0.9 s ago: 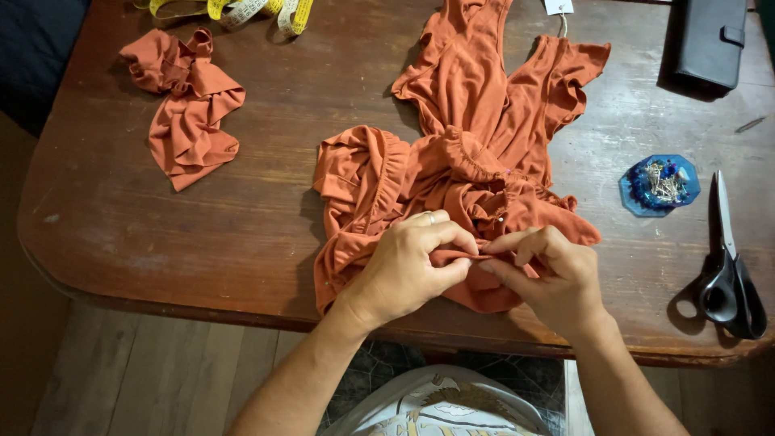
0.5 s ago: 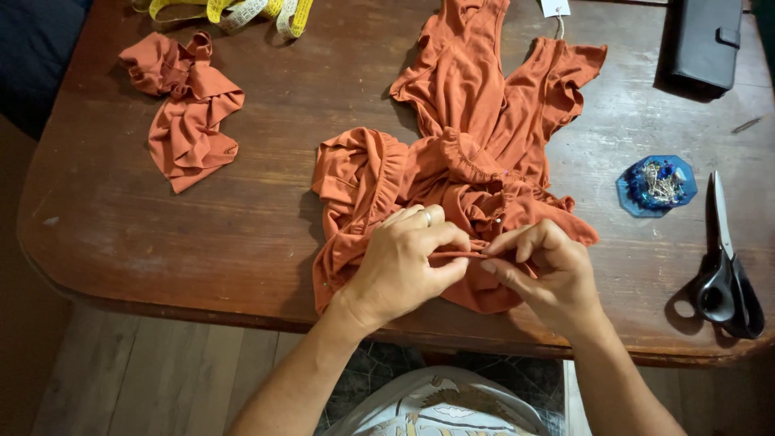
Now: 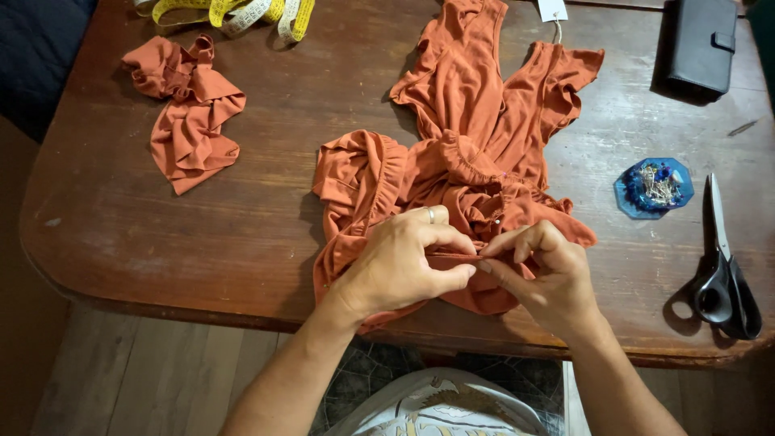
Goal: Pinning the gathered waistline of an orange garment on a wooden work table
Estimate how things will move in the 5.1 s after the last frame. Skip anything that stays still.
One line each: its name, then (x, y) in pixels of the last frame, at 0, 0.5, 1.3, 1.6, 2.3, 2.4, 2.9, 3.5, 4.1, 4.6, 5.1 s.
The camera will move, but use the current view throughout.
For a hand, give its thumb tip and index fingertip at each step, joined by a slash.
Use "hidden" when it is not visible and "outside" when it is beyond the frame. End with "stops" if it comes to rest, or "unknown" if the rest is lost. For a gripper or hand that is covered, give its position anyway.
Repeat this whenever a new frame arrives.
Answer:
small sewing pin: hidden hidden hidden hidden (660, 179) (673, 169) (703, 172) (485, 263) (480, 266) (472, 273) (471, 267)
left hand: (472, 271)/(473, 255) (469, 265)/(477, 257) (474, 269)/(474, 267) (475, 273)/(475, 268) (475, 274)/(473, 271) (473, 272)/(473, 270) (474, 268)/(470, 269) (466, 272)/(469, 265) (464, 272)/(471, 268) (464, 273)/(467, 273) (459, 269)/(461, 270)
right hand: (475, 265)/(511, 262) (476, 263)/(512, 260) (680, 187)/(677, 190) (667, 186)/(674, 192) (668, 181)/(668, 180) (681, 174)/(676, 173) (716, 173)/(726, 156) (498, 271)/(509, 265) (492, 271)/(499, 264) (485, 288)/(487, 284) (486, 273)/(487, 272)

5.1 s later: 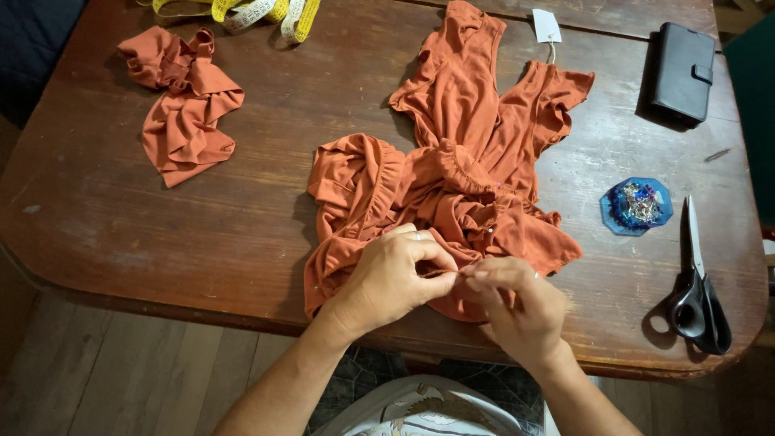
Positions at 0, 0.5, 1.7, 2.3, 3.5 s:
small sewing pin: (463, 275) (465, 269) (456, 258) (452, 270) hidden
left hand: (450, 276)/(453, 277) (459, 289)/(458, 279) (456, 277)/(459, 269) (452, 277)/(457, 270) (450, 294)/(452, 288)
right hand: (477, 282)/(478, 280) (468, 264)/(469, 256) (460, 256)/(461, 249) (457, 268)/(456, 263) (459, 263)/(456, 261)

